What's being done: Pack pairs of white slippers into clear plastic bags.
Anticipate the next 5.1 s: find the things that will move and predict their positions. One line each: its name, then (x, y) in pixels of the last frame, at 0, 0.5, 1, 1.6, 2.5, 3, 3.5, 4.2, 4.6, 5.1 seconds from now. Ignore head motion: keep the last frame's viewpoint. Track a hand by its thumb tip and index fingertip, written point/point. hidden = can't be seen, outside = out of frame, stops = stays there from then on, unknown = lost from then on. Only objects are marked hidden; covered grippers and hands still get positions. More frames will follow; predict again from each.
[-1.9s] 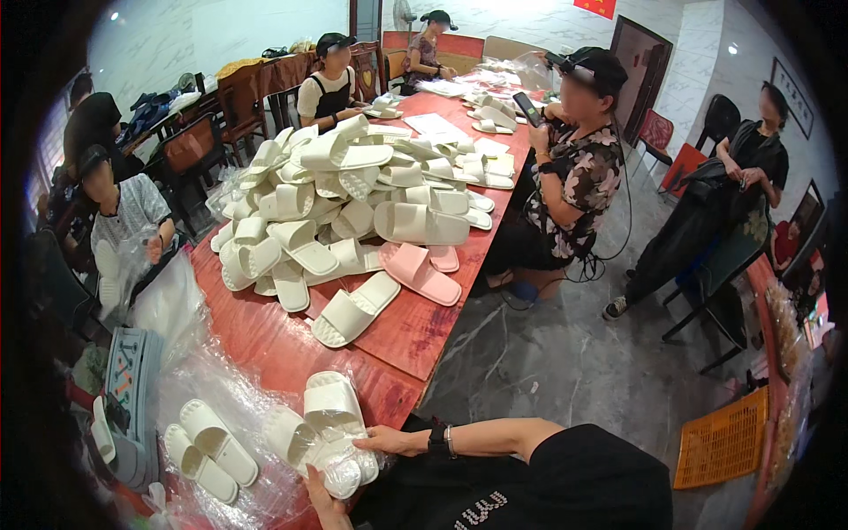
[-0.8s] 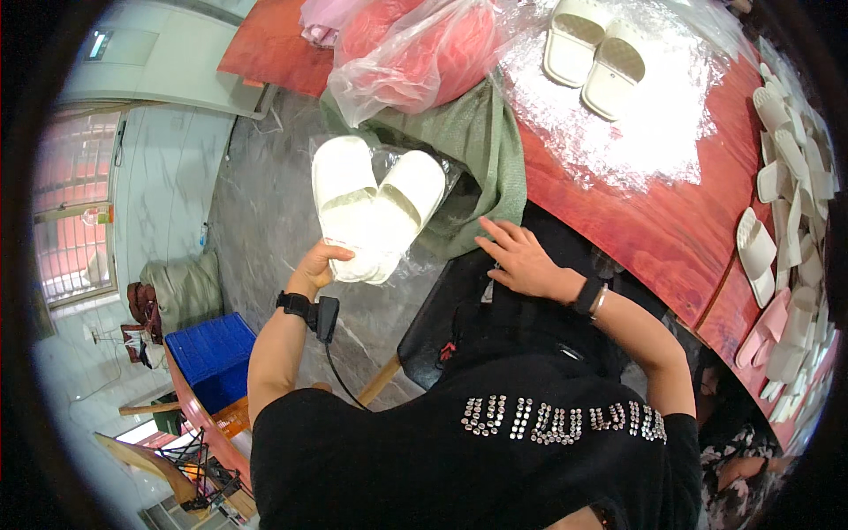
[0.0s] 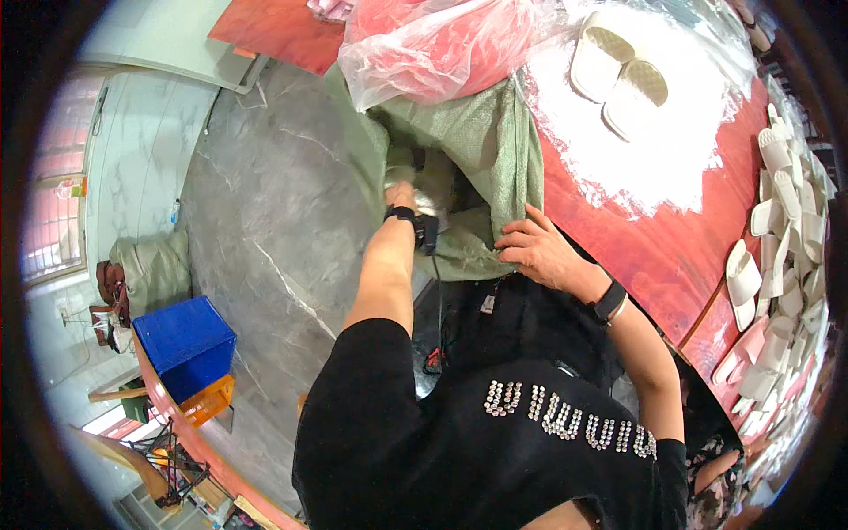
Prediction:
green woven sack: (450, 179) (428, 177) (534, 150) stops
white slipper: hidden hidden hidden hidden hidden hidden (825, 312) (700, 208) (688, 200) (681, 202)
white slipper: hidden hidden hidden hidden hidden hidden hidden (724, 257) (710, 257) (704, 255)
clear plastic bag: hidden hidden hidden (644, 128) (687, 206) (659, 224) stops
left hand: (422, 194)/(414, 192) (370, 199)/(365, 195) (579, 126)/(582, 123) (616, 67)/(604, 56) (686, 225)/(704, 203) unknown
right hand: (518, 267)/(505, 259) (507, 268)/(498, 250) (670, 178)/(684, 171) (677, 176)/(670, 176) (691, 293)/(695, 282) (798, 336)/(795, 337) (803, 327)/(801, 323) (675, 269)/(675, 255) (706, 298)/(722, 293) (695, 287)/(688, 282)

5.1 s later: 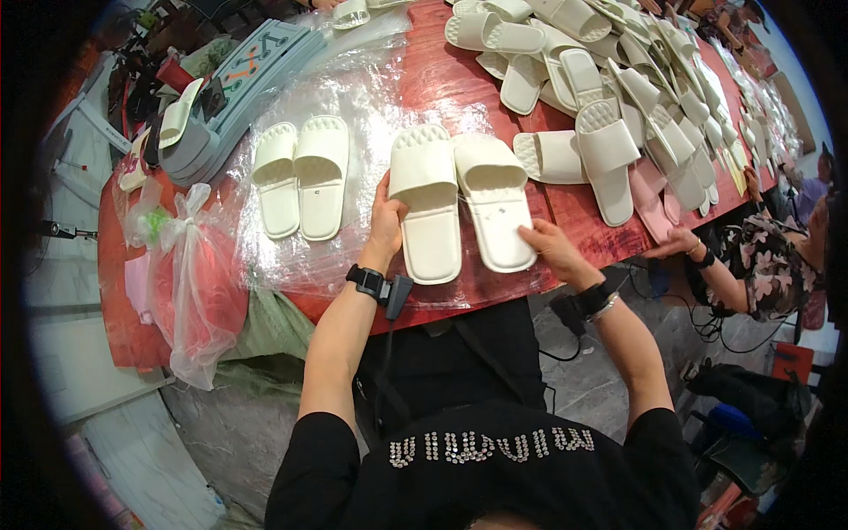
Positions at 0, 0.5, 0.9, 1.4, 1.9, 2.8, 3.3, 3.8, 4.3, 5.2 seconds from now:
white slipper: (425, 201) (417, 207) (412, 202) (399, 195) (348, 180) (348, 171) (355, 183) (358, 179) (450, 300) (399, 252)
white slipper: (494, 201) (478, 207) (474, 210) (456, 212) (405, 209) (400, 204) (416, 209) (403, 219) (452, 368) (456, 286)
clear plastic bag: (457, 225) (457, 225) (457, 225) (457, 225) (454, 221) (464, 209) (470, 217) (465, 211) (453, 203) (459, 187)
left hand: (406, 207)/(394, 170) (394, 208)/(380, 175) (443, 232)/(429, 222) (429, 201)/(421, 200) (363, 192)/(361, 192) (366, 187)/(365, 191) (385, 196)/(377, 198) (363, 207)/(366, 208) (435, 335)/(448, 317) (427, 272)/(425, 259)
right hand: (521, 228)/(513, 230) (489, 249)/(488, 247) (484, 257)/(487, 251) (494, 313)/(482, 286) (488, 294)/(479, 282) (501, 270)/(489, 265) (494, 288)/(487, 272) (489, 259)/(486, 250) (497, 241)/(485, 224) (483, 286)/(449, 266)

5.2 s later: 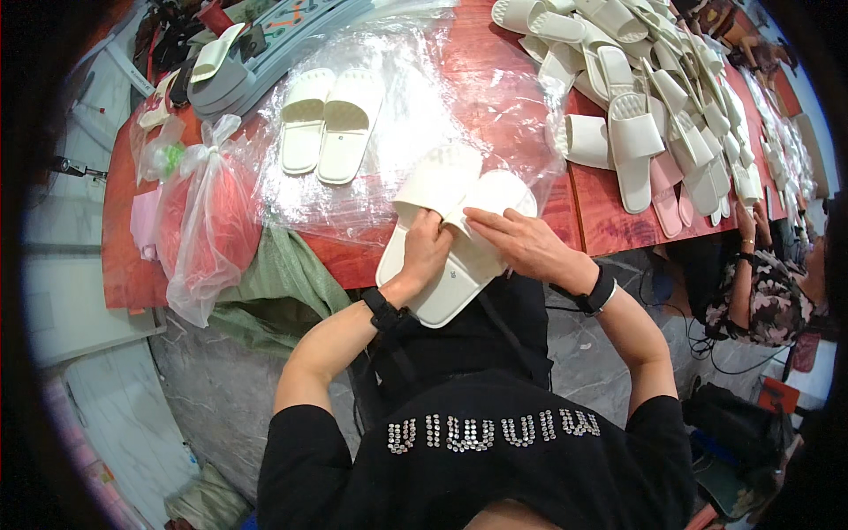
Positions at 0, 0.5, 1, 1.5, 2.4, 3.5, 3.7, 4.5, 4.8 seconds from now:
white slipper: (427, 201) (434, 192) (440, 195) (428, 217) (437, 132) (439, 159) (439, 159) (453, 149) (455, 157)
white slipper: (477, 245) (483, 230) (472, 242) (480, 253) (534, 167) (518, 175) stops
clear plastic bag: (490, 152) (486, 177) (494, 187) (489, 174) (499, 115) (472, 186) (467, 188) (477, 186) (476, 188)
left hand: (450, 228)/(449, 215) (458, 224)/(454, 216) (415, 183)/(416, 163) (407, 188)/(410, 174) (368, 26)/(396, 17) (481, 271)/(497, 259) (499, 250)/(510, 239) (460, 215)/(462, 178) (415, 294)/(431, 266)
right hand: (506, 246)/(476, 220) (498, 263)/(464, 243) (500, 289)/(522, 263) (507, 270)/(531, 236) (648, 84)/(622, 72) (522, 259)/(523, 254) (522, 266)/(521, 262) (529, 269)/(528, 263) (547, 274)/(533, 248)

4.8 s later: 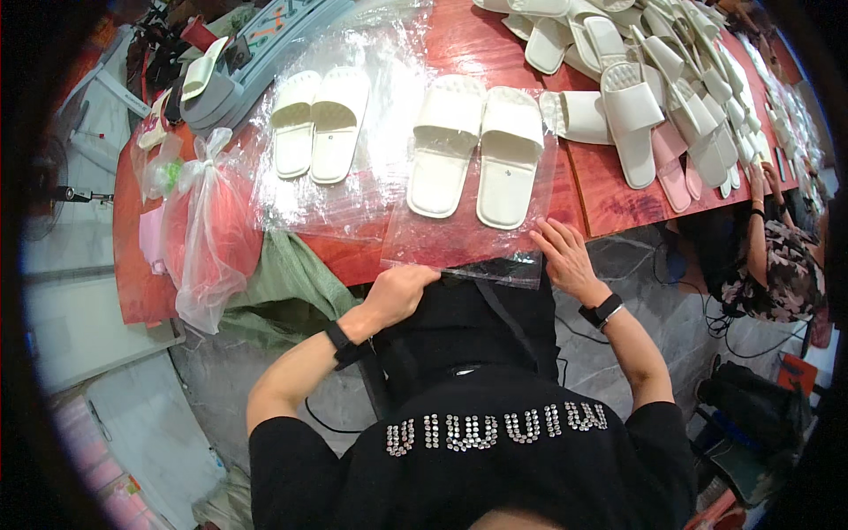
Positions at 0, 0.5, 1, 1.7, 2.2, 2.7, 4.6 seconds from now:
white slipper: (444, 143) (444, 143) (445, 161) (450, 160) (433, 168) (427, 144) (210, 355)
white slipper: (510, 156) (510, 156) (508, 167) (524, 175) (528, 176) (520, 151) (247, 381)
clear plastic bag: (473, 175) (479, 170) (478, 169) (474, 168) (461, 172) (458, 150) (243, 349)
left hand: (419, 286)/(433, 257) (414, 237)/(428, 224) (422, 197)/(419, 180) (447, 203)/(426, 162) (398, 193)/(416, 179) (416, 242)/(406, 211) (238, 401)/(238, 390)
right hand: (553, 258)/(536, 232) (529, 247)/(522, 234) (538, 208)/(549, 196) (497, 209)/(523, 194) (495, 219)/(484, 191) (482, 206)/(474, 175) (373, 333)/(339, 314)

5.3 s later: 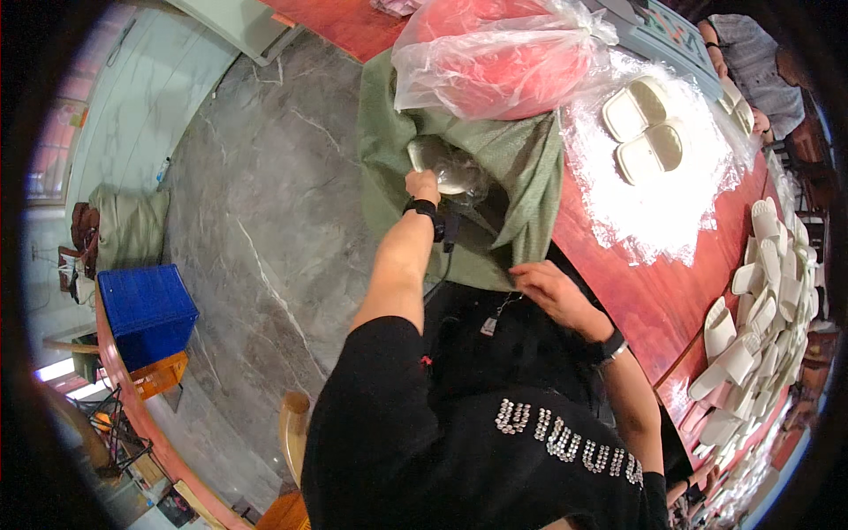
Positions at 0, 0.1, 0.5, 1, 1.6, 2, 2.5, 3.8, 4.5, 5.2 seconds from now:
green woven sack: (464, 192) (510, 190) (486, 179) (489, 197) (554, 174) stops
pair of white slippers: (644, 130) (644, 130) (644, 130) (644, 130) (655, 133) (651, 127) (655, 134) (683, 159) stops
white slipper: (427, 162) (448, 164) (386, 159) hidden hidden hidden hidden hidden hidden hidden
white slipper: (454, 176) (478, 174) (424, 168) hidden hidden hidden hidden hidden hidden hidden
clear plastic bag: (448, 175) (472, 171) (416, 165) hidden hidden hidden hidden hidden hidden hidden
white slipper: (765, 399) (765, 399) (765, 399) (765, 399) (765, 399) (765, 399) (765, 399) (765, 399) (751, 392) (752, 382)
clear plastic bag: hidden hidden hidden hidden hidden (680, 198) (676, 209) (696, 318) (710, 323) (724, 325)
left hand: (423, 172)/(423, 175) (454, 192)/(447, 191) (405, 185)/(393, 189) (425, 198)/(425, 206) (662, 177)/(661, 150) (651, 133)/(644, 110) (651, 132)/(648, 125) (665, 278)/(685, 248) (680, 250)/(681, 219) (680, 246)/(680, 221)
right hand: (525, 292)/(523, 289) (567, 294)/(566, 290) (564, 297)/(562, 294) (550, 297)/(550, 289) (670, 253)/(679, 242) (666, 223)/(687, 227) (680, 222)/(669, 224) (720, 393)/(728, 390) (706, 410)/(716, 409) (727, 387)/(737, 383)

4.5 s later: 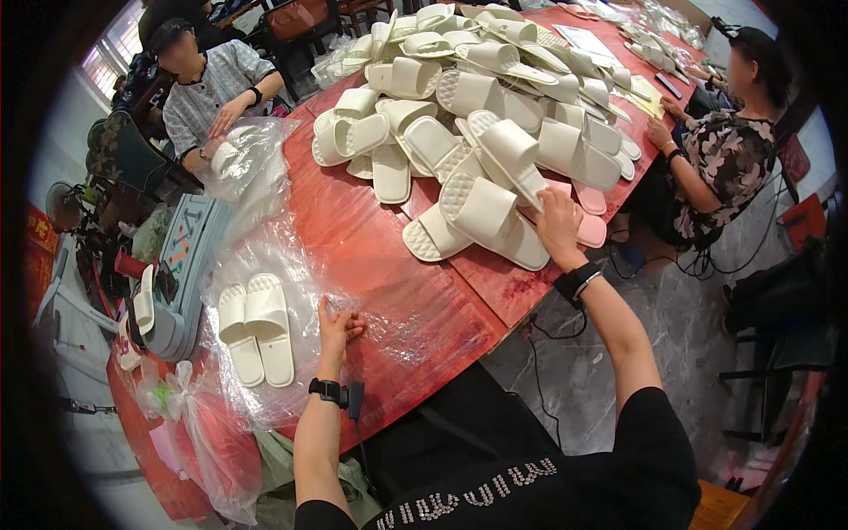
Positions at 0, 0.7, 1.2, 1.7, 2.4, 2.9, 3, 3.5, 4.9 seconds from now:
white slipper: (492, 221) (454, 279) (372, 350) (350, 354) (339, 340) (298, 343) (274, 356) (287, 396) (356, 405)
white slipper: (506, 156) (473, 202) (393, 302) (391, 312) (384, 311) (348, 328) (320, 345) (339, 388) (404, 430)
clear plastic bag: (391, 318) (360, 355) (338, 376) (338, 376) (338, 376) (338, 376) (327, 371) (341, 385) (338, 352)
left hand: (349, 311)/(325, 298) (343, 315)/(327, 301) (326, 308)/(334, 293) (389, 343)/(370, 330) (369, 317)/(361, 329) (321, 336)/(321, 345) (293, 352)/(296, 358) (313, 389)/(310, 399) (377, 414)/(376, 394)
right hand: (543, 213)/(541, 196) (484, 243)/(482, 216) (401, 327)/(397, 317) (419, 306)/(413, 280) (417, 327)/(407, 289) (424, 380)/(410, 350) (424, 375)/(409, 350) (427, 360)/(417, 351) (405, 339)/(386, 326)

